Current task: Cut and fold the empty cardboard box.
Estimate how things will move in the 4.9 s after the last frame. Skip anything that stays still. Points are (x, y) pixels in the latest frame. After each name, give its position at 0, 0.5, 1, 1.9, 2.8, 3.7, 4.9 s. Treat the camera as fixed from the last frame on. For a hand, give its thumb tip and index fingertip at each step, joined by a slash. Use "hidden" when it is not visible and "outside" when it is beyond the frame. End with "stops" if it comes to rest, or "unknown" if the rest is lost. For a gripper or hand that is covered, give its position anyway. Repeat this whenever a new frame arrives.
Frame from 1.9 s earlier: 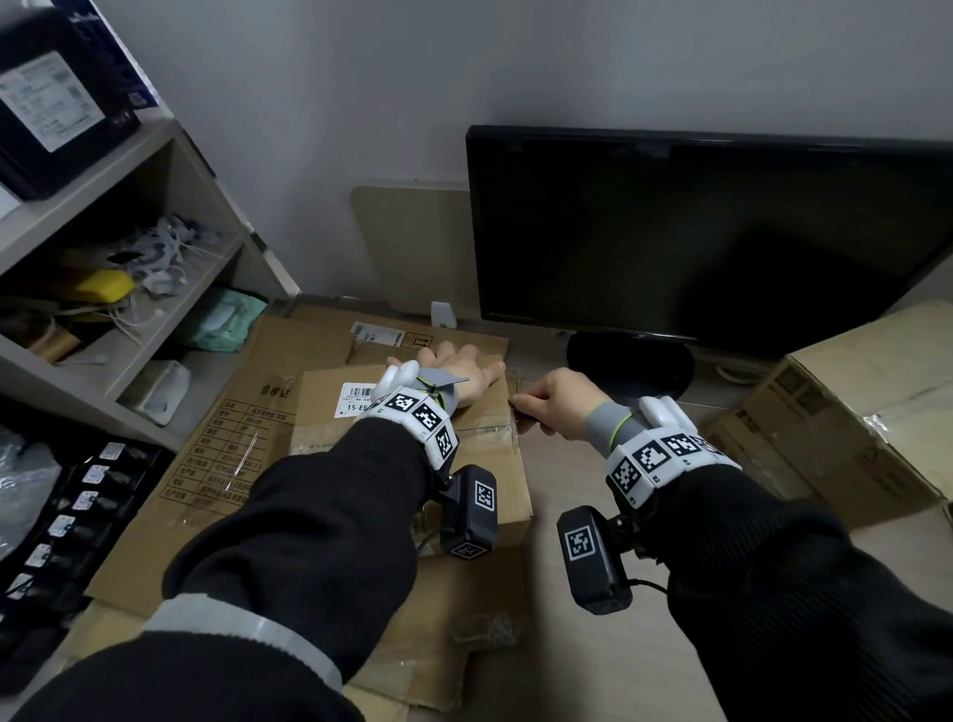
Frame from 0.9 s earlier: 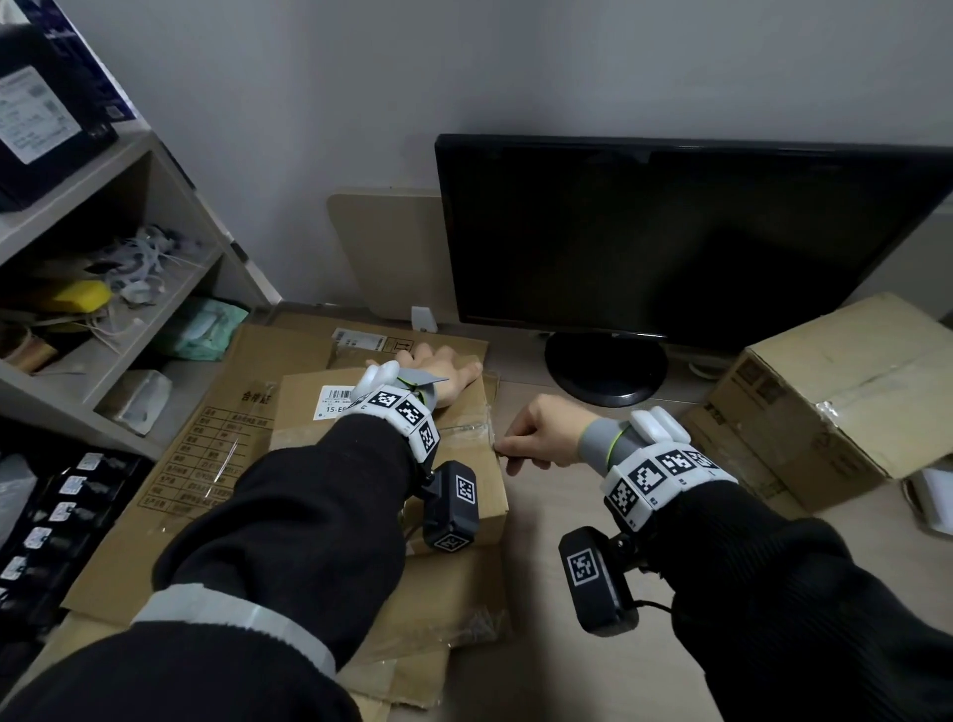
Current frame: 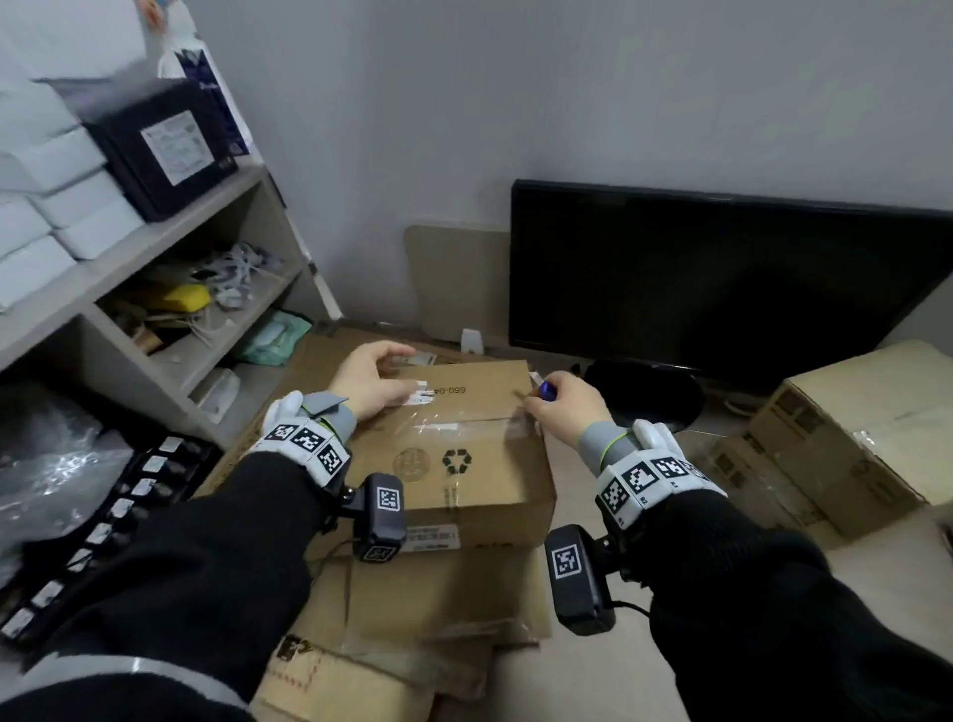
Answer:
logi cardboard box with barcode labels: (447, 454) (433, 460) (403, 435) (449, 470) (455, 461) (458, 471) (464, 482)
blue craft knife: (546, 390) (523, 388) (453, 271) (497, 420) (455, 542) (460, 550) (467, 567)
left hand: (419, 387)/(418, 357) (380, 435)/(344, 413) (311, 418)/(281, 421) (438, 496)/(401, 419) (416, 513)/(398, 419) (429, 529)/(397, 429) (438, 544)/(399, 441)
right hand: (529, 400)/(539, 399) (510, 404)/(533, 394) (448, 307)/(453, 285) (486, 426)/(479, 411) (461, 533)/(459, 533) (468, 540)/(466, 539) (476, 562)/(474, 558)

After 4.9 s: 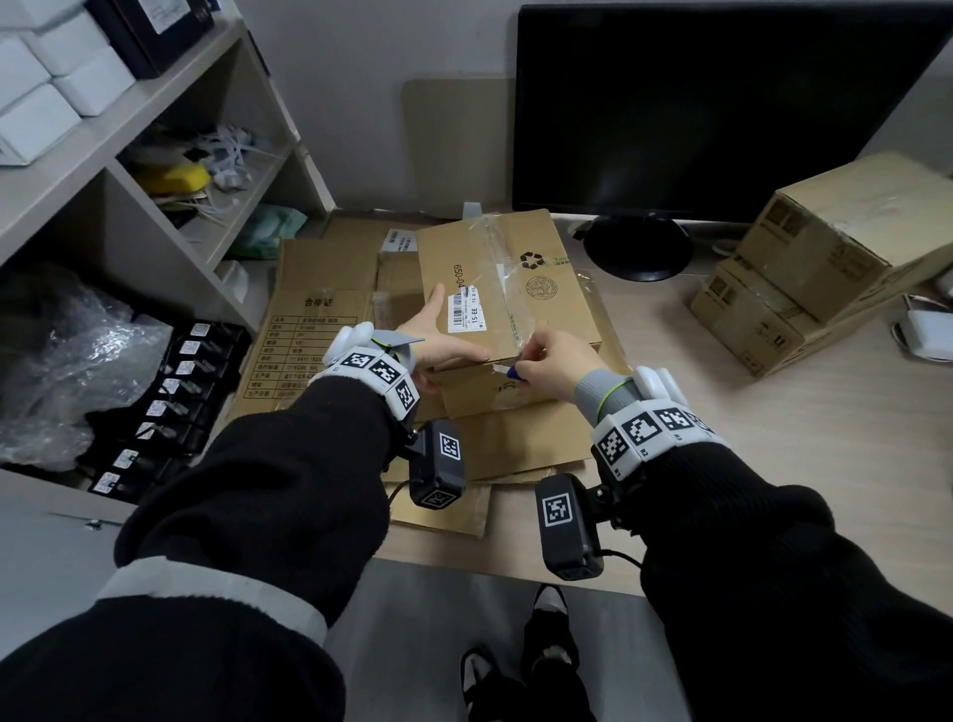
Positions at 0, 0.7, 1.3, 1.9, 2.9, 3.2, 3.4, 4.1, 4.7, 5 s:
logi cardboard box with barcode labels: (503, 305) (501, 306) (507, 308) (510, 310) (514, 308) (509, 309) (495, 320) (480, 308) (479, 304) (475, 315)
blue craft knife: (515, 372) (517, 373) (523, 375) (527, 372) (613, 347) (639, 393) (645, 366) (541, 265) (519, 256) (489, 226)
left hand: (489, 355)/(436, 282) (486, 357)/(435, 285) (484, 381)/(441, 289) (491, 375)/(444, 288) (495, 372)/(446, 285) (488, 370)/(445, 284) (444, 374)/(433, 292) (473, 248)/(460, 229) (484, 228)/(472, 224) (481, 230)/(474, 231)
right hand: (523, 366)/(521, 364) (525, 366)/(523, 368) (529, 367)/(530, 370) (540, 367)/(537, 367) (596, 350)/(616, 357) (606, 333)/(607, 354) (619, 296)/(605, 313) (513, 215)/(516, 243) (494, 219)/(496, 240) (483, 224)/(482, 240)

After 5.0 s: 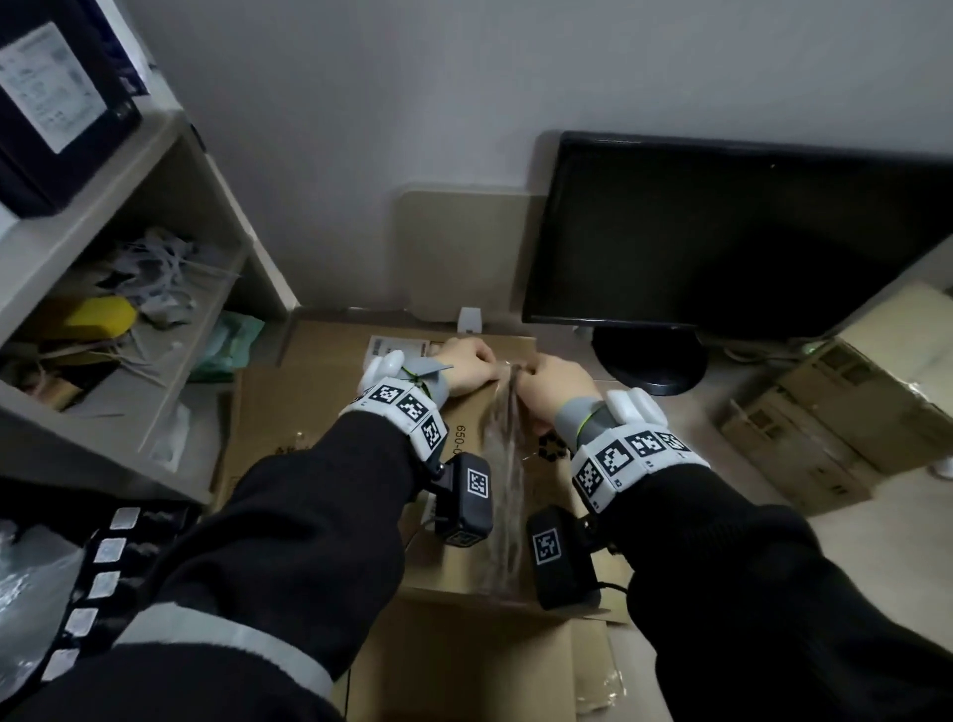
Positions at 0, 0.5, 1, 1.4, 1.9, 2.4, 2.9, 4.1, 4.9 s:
blue craft knife: (520, 372) (512, 374) (513, 380) (517, 409) (514, 426) (554, 473) (515, 380) (569, 490) (561, 452)
left hand: (503, 367)/(495, 369) (505, 368)/(493, 370) (497, 366)/(498, 369) (502, 366)/(497, 375) (503, 368)/(492, 383) (515, 369)/(497, 373) (504, 368)/(496, 376) (531, 398)/(497, 377) (506, 370)/(470, 337)
right hand: (515, 375)/(509, 385) (515, 378)/(524, 387) (510, 390)/(510, 406) (515, 409)/(514, 429) (523, 429)/(519, 446) (528, 395)/(524, 425) (520, 384)/(511, 416) (542, 433)/(545, 462) (517, 436)/(543, 469)

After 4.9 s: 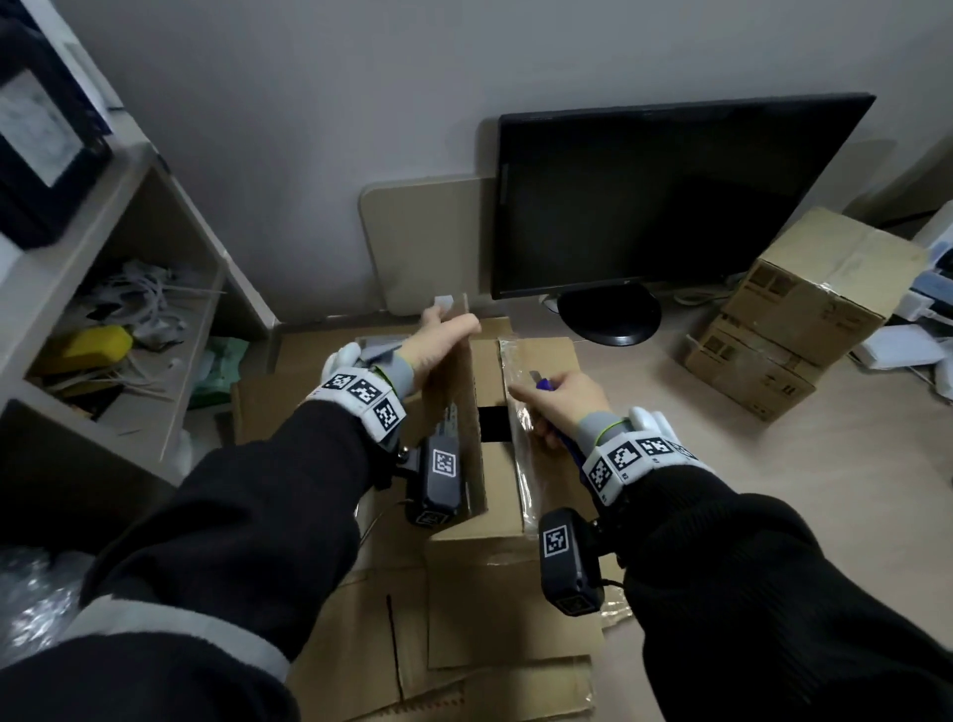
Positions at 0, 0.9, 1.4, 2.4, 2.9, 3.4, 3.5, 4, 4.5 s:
logi cardboard box with barcode labels: (499, 439) (572, 456) (640, 488) (782, 440) (615, 455) (480, 490) (439, 501) (395, 502) (440, 481)
blue craft knife: (548, 390) (612, 312) (588, 310) (712, 205) (574, 310) (467, 392) (443, 397) (448, 440) (483, 423)
left hand: (487, 326)/(448, 312) (390, 376)/(331, 341) (574, 422)/(550, 392) (534, 299)/(438, 265) (444, 464)/(373, 442) (353, 545)/(328, 537) (320, 549)/(281, 543) (349, 535)/(265, 496) (321, 493)/(309, 489)
right hand: (508, 385)/(535, 408) (598, 322)/(608, 339) (583, 319)/(588, 315) (693, 133)/(688, 166) (536, 347)/(539, 305) (468, 427)/(471, 410) (450, 424)/(445, 410) (456, 454)/(473, 463) (484, 436)/(506, 452)

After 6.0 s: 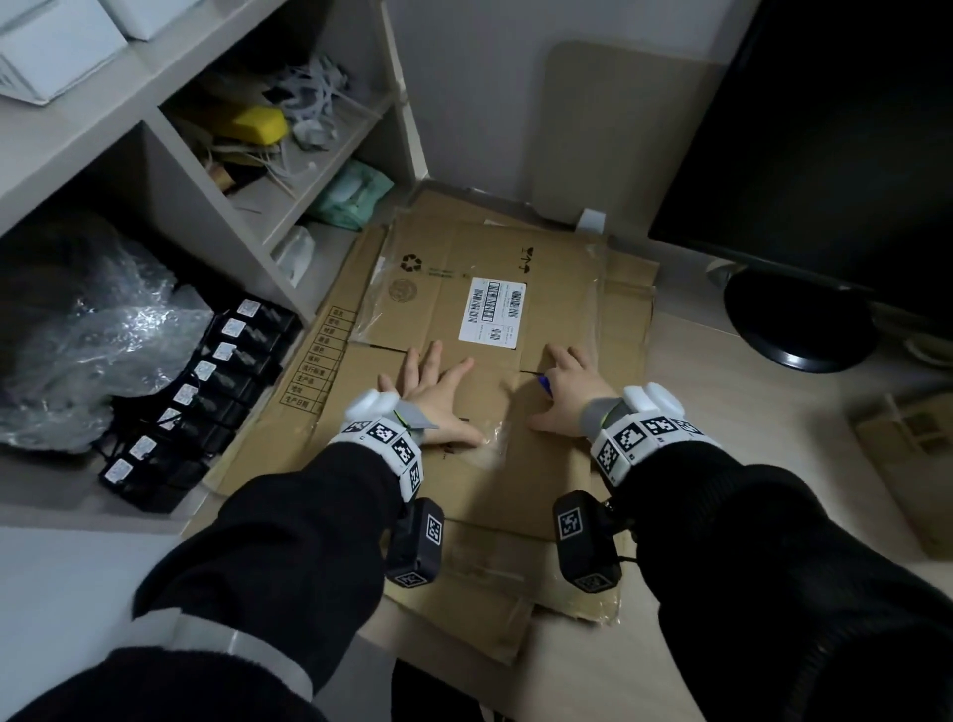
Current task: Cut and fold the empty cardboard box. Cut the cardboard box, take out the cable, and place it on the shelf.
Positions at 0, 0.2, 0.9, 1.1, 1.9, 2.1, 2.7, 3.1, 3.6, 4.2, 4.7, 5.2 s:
logi cardboard box with barcode labels: (479, 365) (486, 364) (448, 284) stops
blue craft knife: (545, 384) (573, 387) outside outside outside outside (628, 473) (662, 444) (683, 385) (708, 350) (643, 334) (630, 324)
plain taped cardboard box: outside outside outside outside outside (846, 299) (577, 324) (566, 353) (558, 377) (545, 409) stops
left hand: (480, 444)/(470, 361) (492, 393)/(488, 355) outside outside outside outside (477, 353)/(482, 327) (482, 416)/(486, 357) (552, 352)/(564, 322) (627, 348)/(614, 311) (634, 351)/(606, 298) (630, 351)/(604, 301)
right hand: (528, 413)/(548, 395) (564, 400)/(565, 381) outside outside outside outside (597, 424)/(601, 444) (631, 405)/(655, 411) (676, 347)/(699, 338) (678, 293)/(681, 312) (628, 307)/(635, 318) (617, 306)/(626, 321)

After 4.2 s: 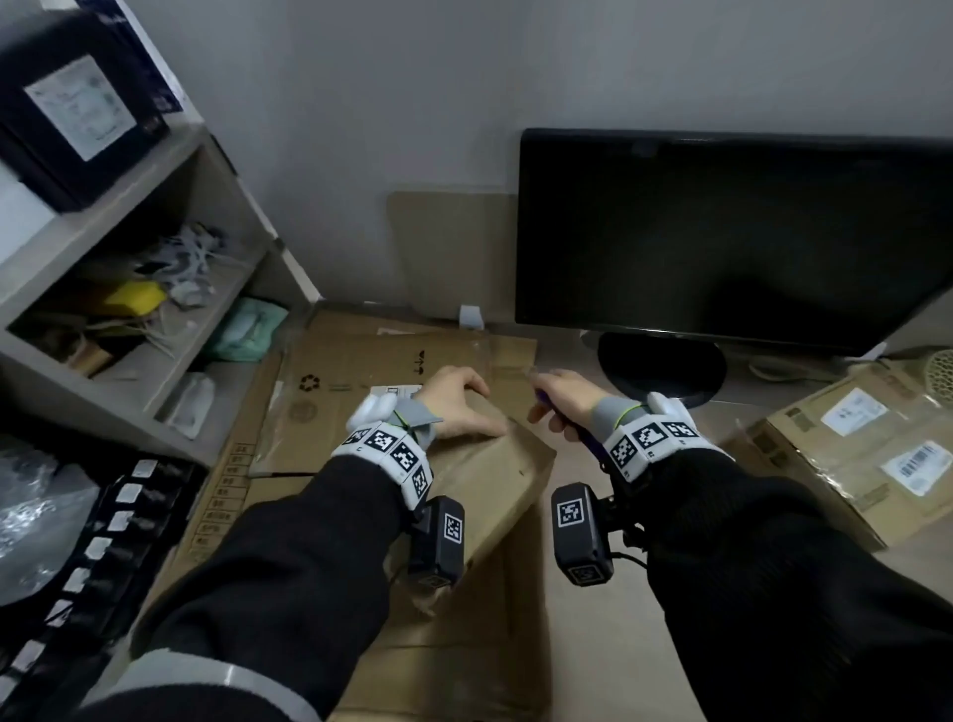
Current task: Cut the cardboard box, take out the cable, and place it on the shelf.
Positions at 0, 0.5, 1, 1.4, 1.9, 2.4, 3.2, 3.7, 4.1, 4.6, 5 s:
blue craft knife: (566, 417) (513, 413) (499, 407) (496, 403) (506, 414) (518, 419) (524, 424) (546, 392) (517, 387) (549, 381) (557, 396)
plain taped cardboard box: (476, 484) (469, 486) (474, 486) (472, 484) (464, 486) (464, 489) (465, 486) (468, 476) (451, 455) (450, 447) (462, 446)
left hand: (502, 430)/(486, 397) (505, 433)/(473, 389) (503, 433)/(473, 392) (515, 426)/(474, 395) (520, 427)/(475, 395) (521, 429)/(479, 394) (502, 434)/(487, 405) (502, 432)/(489, 387) (421, 396)/(388, 424) (484, 418)/(469, 354) (528, 398)/(497, 373)
right hand: (531, 373)/(536, 390) (496, 392)/(502, 401) (485, 393)/(494, 406) (491, 395)/(506, 417) (504, 405)/(506, 421) (514, 412)/(519, 429) (525, 422)/(523, 436) (541, 386)/(539, 398) (507, 395)/(513, 399) (547, 379)/(543, 390) (561, 395)/(550, 395)

